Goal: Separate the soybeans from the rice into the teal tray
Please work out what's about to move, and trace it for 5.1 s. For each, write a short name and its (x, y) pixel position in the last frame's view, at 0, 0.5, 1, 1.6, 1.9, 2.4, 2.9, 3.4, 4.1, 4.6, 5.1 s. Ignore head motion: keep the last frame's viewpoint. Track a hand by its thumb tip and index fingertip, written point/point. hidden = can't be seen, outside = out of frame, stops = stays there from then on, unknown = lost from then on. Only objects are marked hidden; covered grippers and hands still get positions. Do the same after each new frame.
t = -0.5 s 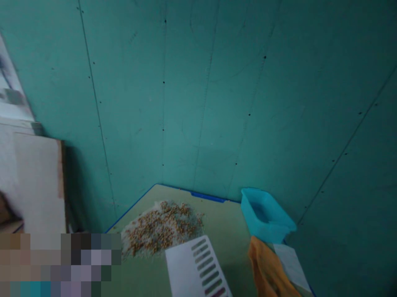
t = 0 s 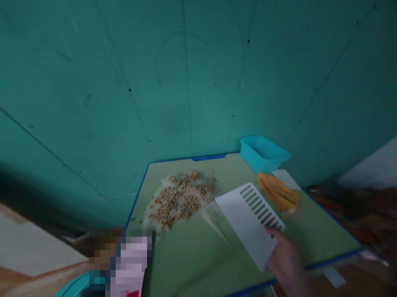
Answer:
white slotted scraper: (249, 223) (244, 223) (231, 229) (243, 202) (249, 192) (256, 229) (256, 254) (243, 213) (237, 183) (233, 179) (224, 170)
right hand: (264, 225)/(259, 225) (260, 227)/(256, 220) (244, 231)/(241, 221) (253, 205)/(250, 198) (259, 196)/(257, 187) (270, 228)/(266, 225) (291, 259)/(265, 248) (269, 212)/(251, 208) (246, 168)/(242, 162) (239, 174)/(231, 167) (231, 168)/(223, 161)

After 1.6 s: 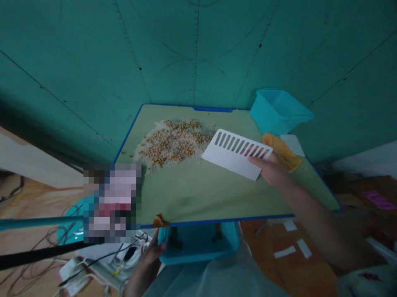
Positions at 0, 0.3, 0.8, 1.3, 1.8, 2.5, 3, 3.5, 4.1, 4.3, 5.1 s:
white slotted scraper: (237, 153) (246, 145) (244, 178) (237, 197) (233, 165) (235, 138) (233, 131) (226, 114) (216, 139) (217, 141) (220, 151)
teal plastic tray with beans: (198, 243) (198, 242) (196, 240) (196, 239) (194, 239) (195, 237) (196, 236) (197, 239) (199, 238) stops
left hand: (165, 241)/(163, 219) (164, 238)/(165, 217) (164, 234)/(165, 223) (163, 232)/(165, 215) (160, 233)/(161, 222) unknown
right hand: (248, 158)/(246, 152) (258, 149)/(257, 141) (259, 179)/(256, 176) (269, 205)/(247, 194) (261, 168)/(243, 162) (251, 121)/(247, 115) (240, 126)/(234, 117) (235, 112)/(227, 102) (228, 136)/(223, 133) (229, 137)/(225, 134) (232, 153)/(231, 150)

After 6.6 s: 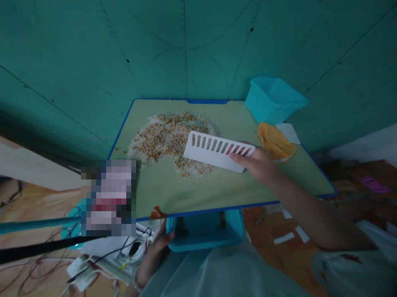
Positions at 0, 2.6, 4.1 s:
white slotted scraper: (218, 152) (198, 184) (205, 185)
teal plastic tray with beans: (205, 229) (198, 232) (193, 233)
left hand: (172, 232)/(172, 212) (160, 236)/(164, 219) (157, 235)/(160, 219)
right hand: (230, 156)/(227, 153) (213, 184)/(210, 184) (218, 186)/(211, 187)

